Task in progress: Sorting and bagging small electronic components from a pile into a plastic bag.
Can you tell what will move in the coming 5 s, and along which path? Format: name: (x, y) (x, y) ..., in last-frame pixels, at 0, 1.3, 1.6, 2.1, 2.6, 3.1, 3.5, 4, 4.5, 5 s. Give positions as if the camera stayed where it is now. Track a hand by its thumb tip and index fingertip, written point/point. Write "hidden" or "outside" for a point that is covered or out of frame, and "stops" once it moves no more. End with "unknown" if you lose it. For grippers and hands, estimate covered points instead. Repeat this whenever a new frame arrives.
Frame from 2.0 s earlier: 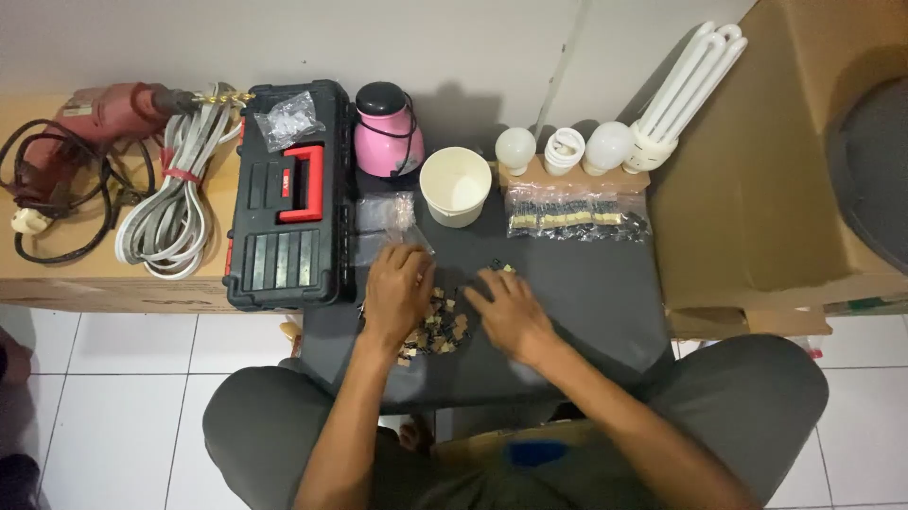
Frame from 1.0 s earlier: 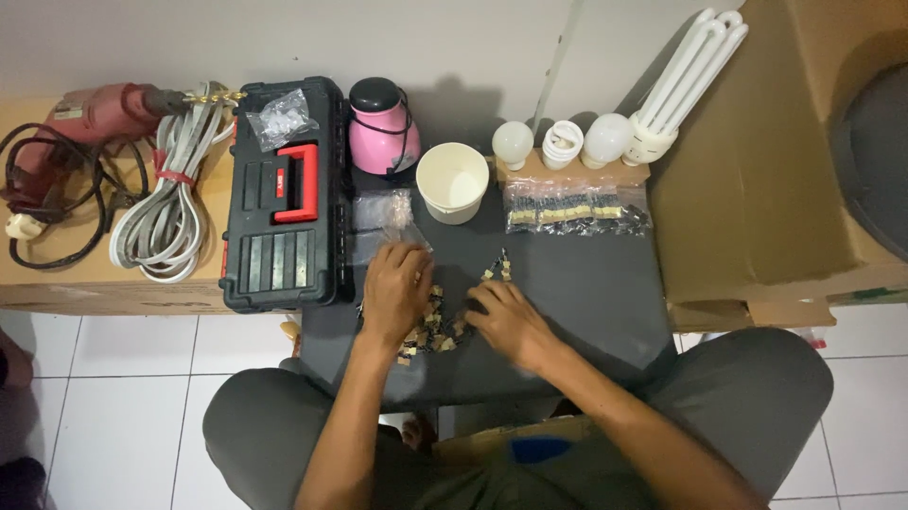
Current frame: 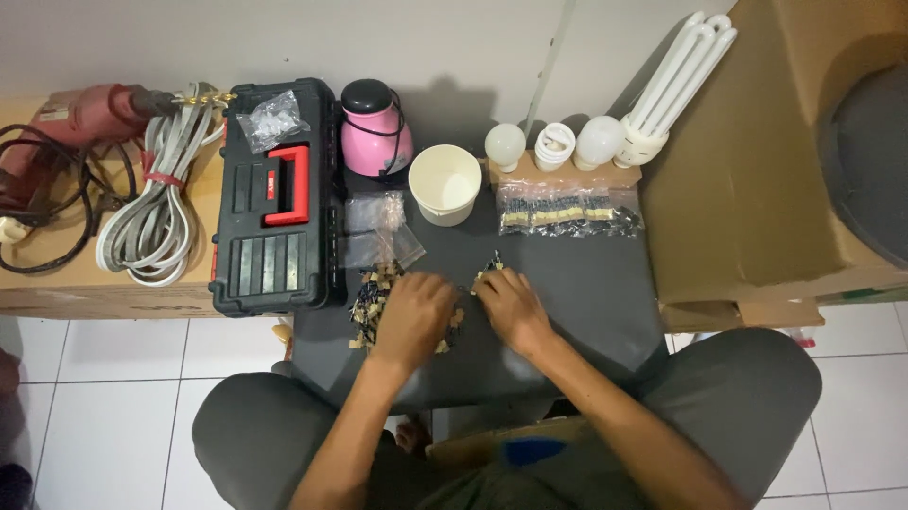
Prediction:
small bunch of taped black components: (457, 317) (457, 317) (458, 317) (468, 290) (475, 266) stops
small bunch of taped black components: (443, 346) (443, 346) (443, 346) (443, 346) (443, 346) (440, 343) (452, 334) (459, 324) stops
small bunch of taped black components: (480, 279) (491, 270) (498, 268) stops
left hand: (449, 300)/(448, 299) (433, 334)/(449, 299) (432, 335)/(445, 295) (426, 322)/(444, 294) (426, 316)/(441, 292) (427, 311)/(442, 293) (428, 314)/(442, 293) (445, 323)/(452, 323) (459, 325)/(451, 317) (448, 309)/(446, 309)
right hand: (485, 295)/(477, 291) (503, 297)/(486, 276) (481, 323)/(467, 317) (483, 316)/(469, 297) (463, 335)/(462, 315) (452, 349)/(462, 354) (465, 342)/(471, 342) (469, 336)/(474, 339) (483, 324)/(473, 321) (482, 318)/(477, 314)

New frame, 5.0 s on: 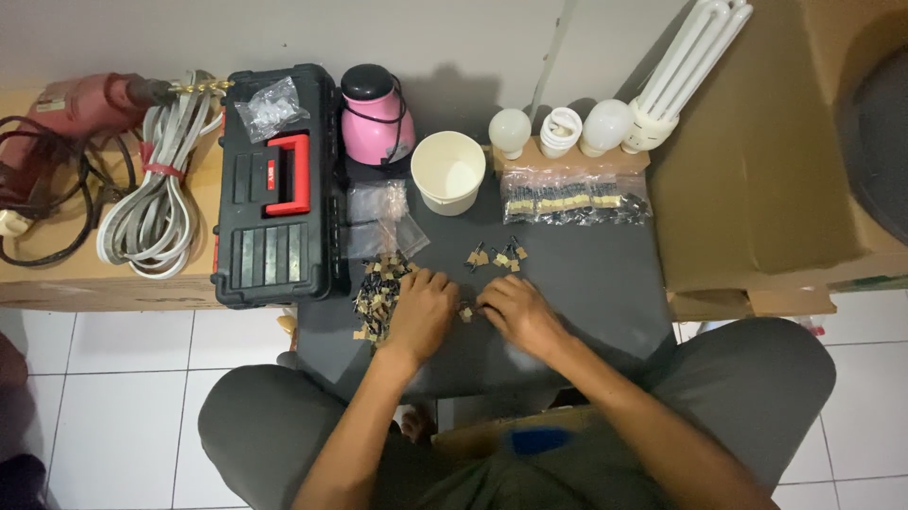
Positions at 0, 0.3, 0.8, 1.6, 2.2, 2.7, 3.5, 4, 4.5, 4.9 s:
small clear zip bag: (406, 237) (406, 237) (406, 237) (415, 233) (418, 229) (477, 268) (480, 285) (494, 278) (485, 284) (476, 278)
left hand: (451, 300)/(448, 300) (445, 298)/(447, 297) (434, 287)/(428, 283) (420, 261)/(409, 247) (413, 254)/(412, 249) (485, 278)/(483, 274) (495, 298)/(483, 299) (498, 308)/(497, 262) (494, 306)/(489, 272) (477, 298)/(480, 266)
right hand: (485, 309)/(479, 305) (477, 320)/(467, 297) (466, 320)/(463, 312) (491, 286)/(487, 277) (495, 282)/(488, 274) (482, 287)/(483, 272) (494, 285)/(487, 280) (499, 288)/(501, 267) (475, 304)/(474, 311) (483, 288)/(472, 280)

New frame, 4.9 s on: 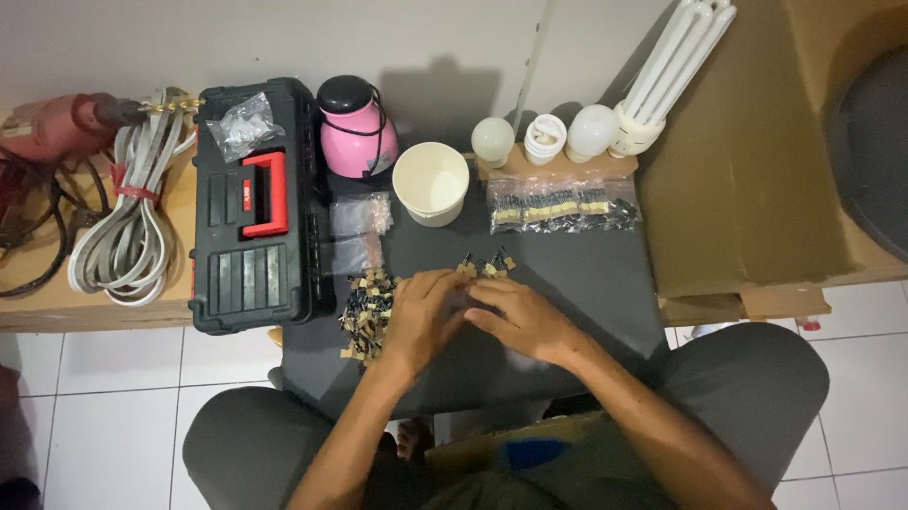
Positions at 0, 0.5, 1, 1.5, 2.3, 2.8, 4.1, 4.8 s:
small clear zip bag: (461, 295) (452, 293) (463, 289) (480, 288) (477, 286) (467, 283) stops
small bunch of taped black components: (506, 261) hidden hidden hidden hidden hidden (526, 260) (514, 249)
left hand: (465, 313)/(467, 280) (468, 302)/(456, 280) (483, 299)/(468, 271) (506, 300)/(494, 269) (503, 298)/(489, 274) (494, 290)/(477, 267) (480, 301)/(469, 277) (483, 296)/(469, 273)
right hand: (467, 307)/(457, 297) (495, 293)/(495, 288) (480, 284)/(486, 279) (472, 286)/(484, 274) (471, 285)/(474, 260) (513, 275)/(511, 274) (528, 269)/(524, 251) (515, 262)/(514, 242)

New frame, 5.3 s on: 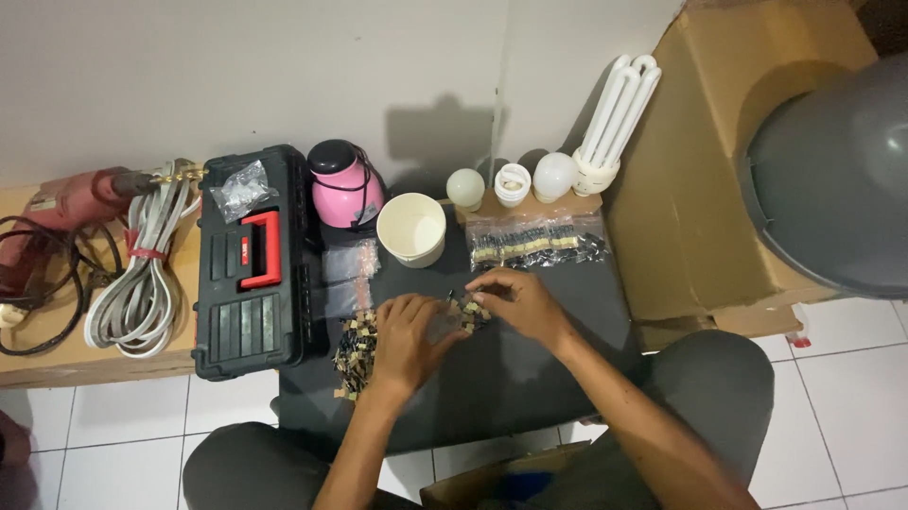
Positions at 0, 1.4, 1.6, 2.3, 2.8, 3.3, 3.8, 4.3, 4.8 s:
small bunch of taped black components: (470, 326) (470, 326) (470, 326) (470, 326) (470, 326) (470, 326) (467, 322) (468, 295) (467, 307)
left hand: (465, 334)/(448, 309) (455, 332)/(448, 308) (460, 344)/(455, 309) (454, 332)/(457, 334) (448, 313)/(448, 314) (449, 308)/(453, 307) (441, 307)/(449, 312) (453, 316)/(461, 323) (453, 322)/(462, 329)
right hand: (475, 295)/(468, 285) (449, 336)/(458, 328) (455, 334)/(458, 339) (469, 308)/(463, 301) (471, 312)/(466, 292) (475, 328)/(478, 327) (481, 331)/(485, 331) (484, 289)/(480, 283) (478, 299)/(472, 292)

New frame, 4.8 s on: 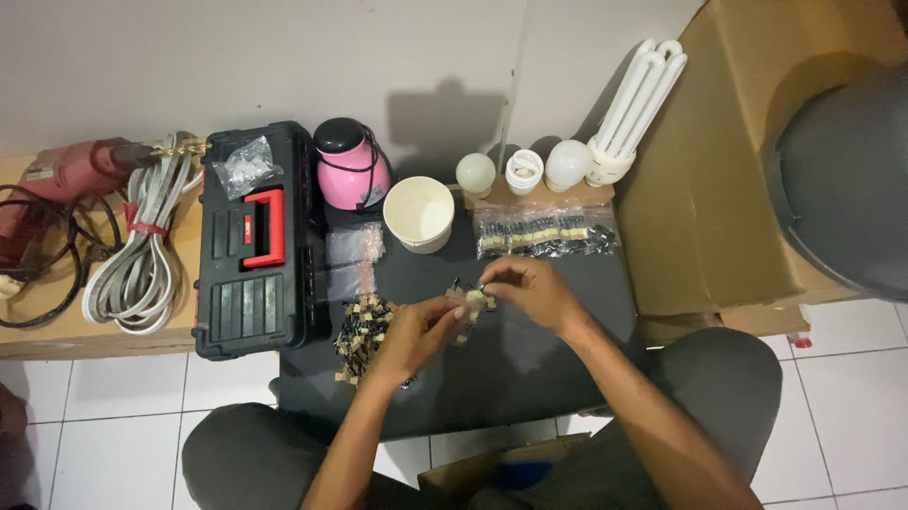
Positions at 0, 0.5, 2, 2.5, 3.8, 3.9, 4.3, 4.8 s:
small bunch of taped black components: hidden hidden hidden hidden (476, 290) (476, 290) (480, 290) (481, 271)
right hand: (486, 288)/(480, 280) (481, 295)/(477, 290) (464, 316)/(457, 309) (465, 320)/(457, 322) (480, 312)/(468, 316) (484, 312)/(477, 310) (491, 283)/(487, 270) (496, 272)/(492, 261)

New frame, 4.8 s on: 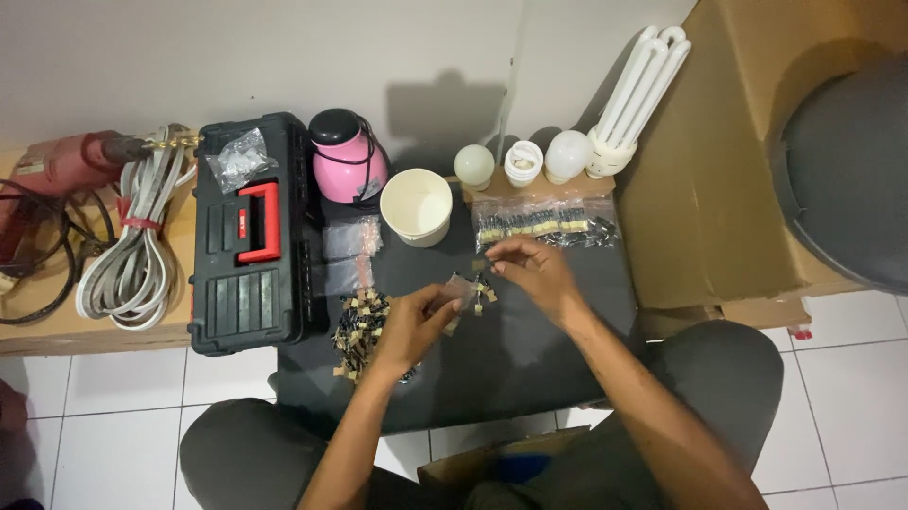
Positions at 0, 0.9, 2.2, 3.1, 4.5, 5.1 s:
small clear zip bag: (457, 296) (458, 302) (465, 307) (463, 307) (479, 294) (470, 310)
small bunch of taped black components: (480, 265) (474, 289) (466, 300) hidden hidden hidden
left hand: (459, 304)/(458, 305) (465, 309)/(471, 306) (470, 313)/(470, 321) (461, 311)/(464, 316) (458, 311)/(462, 320) (459, 308)/(466, 325)
right hand: (494, 265)/(491, 255) (482, 275)/(475, 269) (474, 293)/(461, 288) (469, 296)/(467, 289) (463, 308)/(457, 292) (467, 296)/(460, 293)

